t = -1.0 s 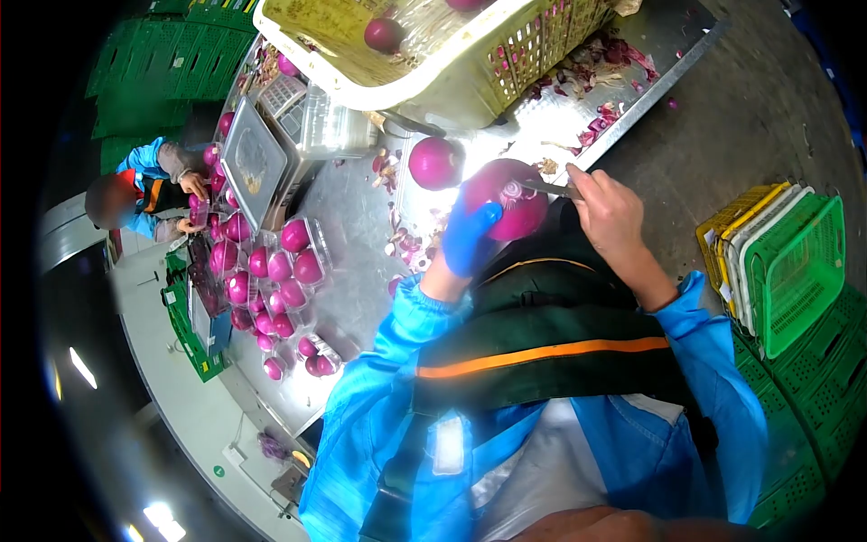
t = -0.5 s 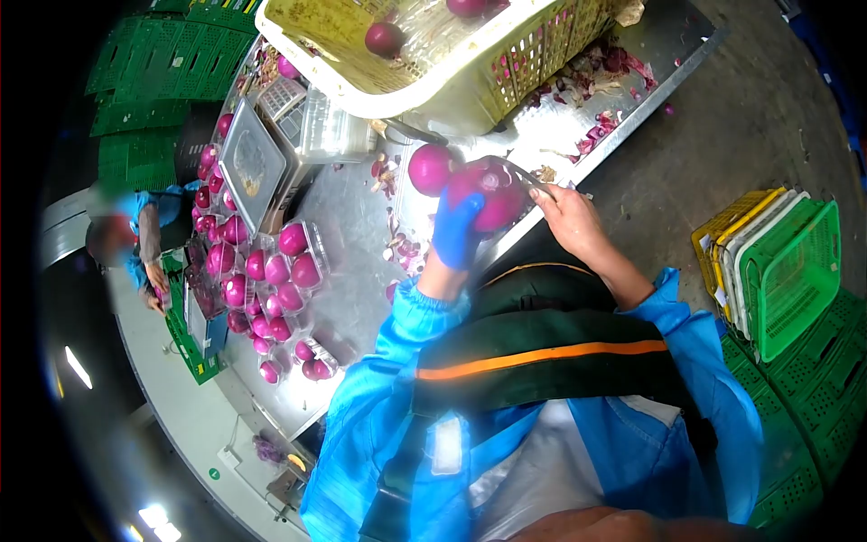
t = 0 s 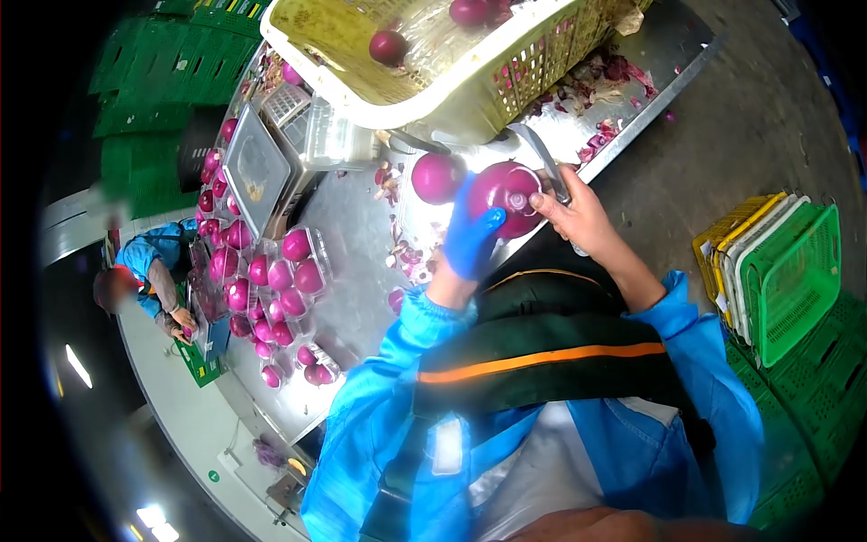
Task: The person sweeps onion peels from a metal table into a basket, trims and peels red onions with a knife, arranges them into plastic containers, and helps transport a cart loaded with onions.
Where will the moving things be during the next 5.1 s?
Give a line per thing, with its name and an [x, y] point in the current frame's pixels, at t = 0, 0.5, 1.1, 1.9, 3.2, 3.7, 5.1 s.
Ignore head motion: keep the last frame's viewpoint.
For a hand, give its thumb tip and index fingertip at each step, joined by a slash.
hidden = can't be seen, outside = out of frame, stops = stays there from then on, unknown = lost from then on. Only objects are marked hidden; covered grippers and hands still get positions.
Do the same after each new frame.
large red onion: [505, 199] [502, 207] [515, 220] [517, 216] [514, 223] [508, 223] [502, 221]
paring knife: [554, 173] [555, 218] [571, 224] [566, 165] [554, 158] [547, 204] [559, 177]
left hand: [507, 213]/[499, 174] [496, 218]/[503, 178] [508, 224]/[521, 191] [518, 221]/[504, 184] [519, 235]/[499, 193] [509, 238]/[505, 196] [505, 222]/[508, 188]
right hand: [532, 199]/[535, 177] [582, 217]/[574, 193] [599, 217]/[589, 193] [567, 182]/[563, 180] [557, 181]/[551, 182] [551, 203]/[551, 191] [549, 183]/[554, 171]

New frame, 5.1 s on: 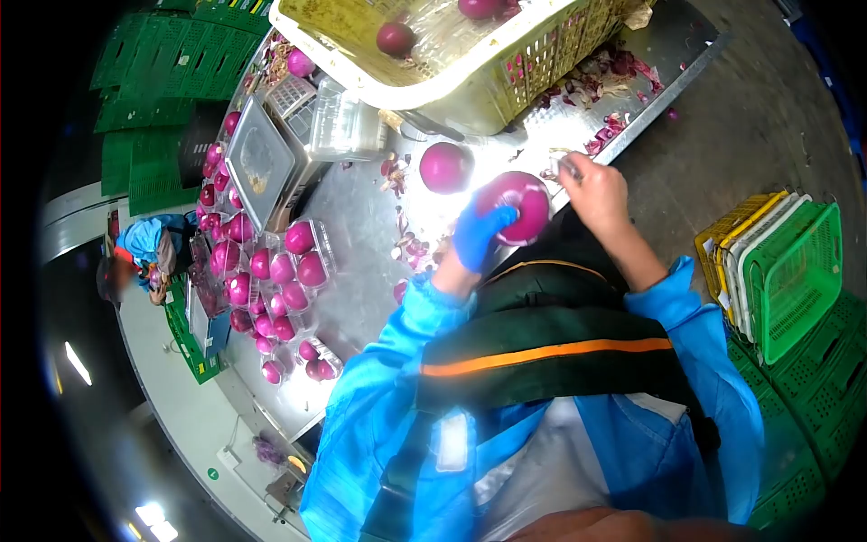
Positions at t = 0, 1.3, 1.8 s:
paring knife: [569, 167] [585, 147] [555, 155]
left hand: [517, 209]/[518, 176] [517, 205]/[514, 181] [493, 204]/[505, 176]
right hand: [559, 173]/[563, 161] [577, 170]/[576, 171] [546, 182]/[548, 170]

